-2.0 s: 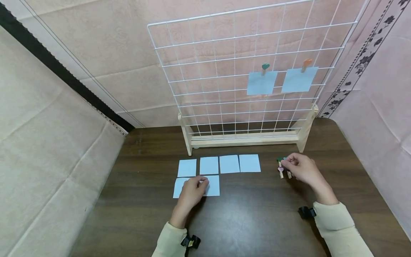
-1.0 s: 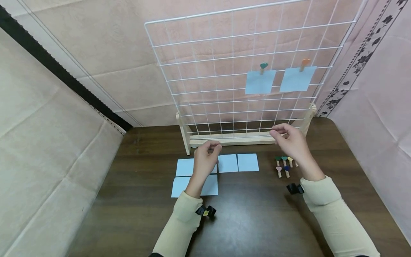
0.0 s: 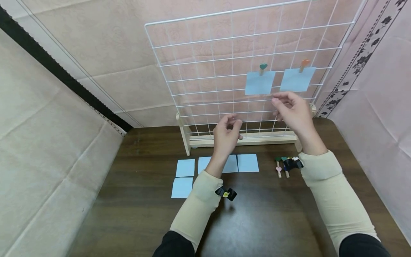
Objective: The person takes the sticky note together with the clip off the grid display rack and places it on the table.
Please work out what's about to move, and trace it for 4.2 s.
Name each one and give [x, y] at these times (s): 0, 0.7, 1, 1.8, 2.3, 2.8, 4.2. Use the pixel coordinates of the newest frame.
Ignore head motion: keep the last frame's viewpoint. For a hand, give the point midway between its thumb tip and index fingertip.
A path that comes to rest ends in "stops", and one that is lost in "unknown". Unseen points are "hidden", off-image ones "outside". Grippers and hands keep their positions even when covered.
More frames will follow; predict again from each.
light blue sticky note: [259, 83] [259, 83] [259, 83] [259, 85] [257, 87] [256, 89] [243, 109]
teal heart clip: [263, 69] [263, 69] [263, 69] [263, 69] [266, 66] [269, 67] [283, 85]
left hand: [238, 118] [243, 96] [244, 91] [246, 90] [244, 92] [241, 94] [229, 113]
right hand: [271, 97] [266, 70] [263, 65] [260, 67] [263, 64] [265, 65] [281, 82]

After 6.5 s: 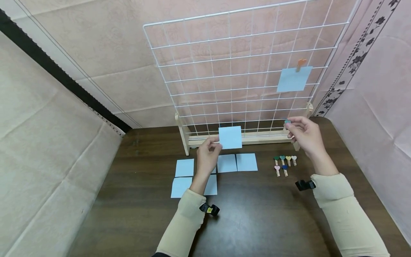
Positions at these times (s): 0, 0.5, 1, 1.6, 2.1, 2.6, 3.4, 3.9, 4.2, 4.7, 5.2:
light blue sticky note: [230, 138] [229, 146] [229, 157] [229, 166] [229, 174] [229, 182] [229, 185] [228, 185] [227, 182] [227, 182] [232, 183]
teal heart clip: [286, 125] [288, 134] [291, 140] [295, 150] [297, 158] [296, 164] [296, 167] [293, 172] stops
left hand: [219, 142] [219, 150] [219, 160] [219, 170] [218, 177] [219, 185] [220, 186] [219, 189] [220, 187] [220, 188] [222, 183]
right hand: [285, 122] [287, 132] [291, 138] [294, 149] [295, 157] [294, 161] [294, 166] [291, 170] [291, 170] [290, 169] [290, 166]

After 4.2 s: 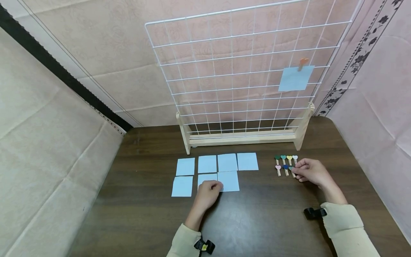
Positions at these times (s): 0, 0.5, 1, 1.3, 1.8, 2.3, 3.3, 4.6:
left hand: [221, 186] [221, 187] [222, 183] [225, 182] [234, 170] [244, 152] [263, 116] [276, 88]
right hand: [292, 170] [291, 169] [291, 165] [292, 161] [292, 150] [293, 130] [304, 83] [298, 58]

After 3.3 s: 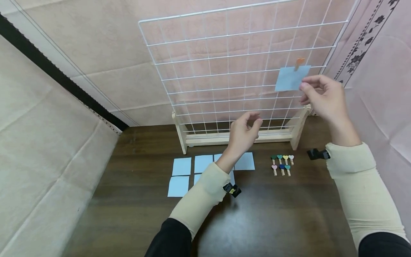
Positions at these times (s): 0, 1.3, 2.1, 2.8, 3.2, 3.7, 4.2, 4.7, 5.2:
light blue sticky note: [292, 79] [292, 79] [292, 81] [291, 83] [287, 87] [279, 92] [274, 97] [268, 101] [263, 110]
orange heart clip: [299, 64] [297, 65] [298, 65] [298, 65] [299, 64] [303, 69] [307, 74] [308, 84] [308, 95]
left hand: [259, 116] [273, 88] [279, 83] [275, 85] [271, 89] [263, 94] [259, 100] [255, 104] [250, 113]
right hand: [300, 83] [295, 58] [297, 61] [299, 59] [300, 57] [303, 63] [307, 69] [308, 78] [306, 89]

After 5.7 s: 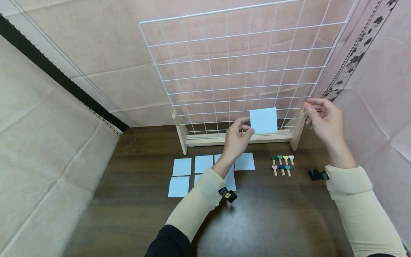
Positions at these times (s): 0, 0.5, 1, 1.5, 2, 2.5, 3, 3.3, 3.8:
light blue sticky note: [263, 121] [260, 133] [259, 143] [257, 156] [253, 166] [251, 177] [249, 180] stops
orange heart clip: [304, 109] [302, 123] [303, 132] [297, 146] [296, 156] [296, 163] [296, 168] stops
left hand: [251, 124] [248, 135] [247, 144] [245, 156] [244, 168] [242, 179] [241, 182] stops
right hand: [303, 103] [302, 120] [301, 128] [296, 144] [294, 152] [294, 159] [294, 165] stops

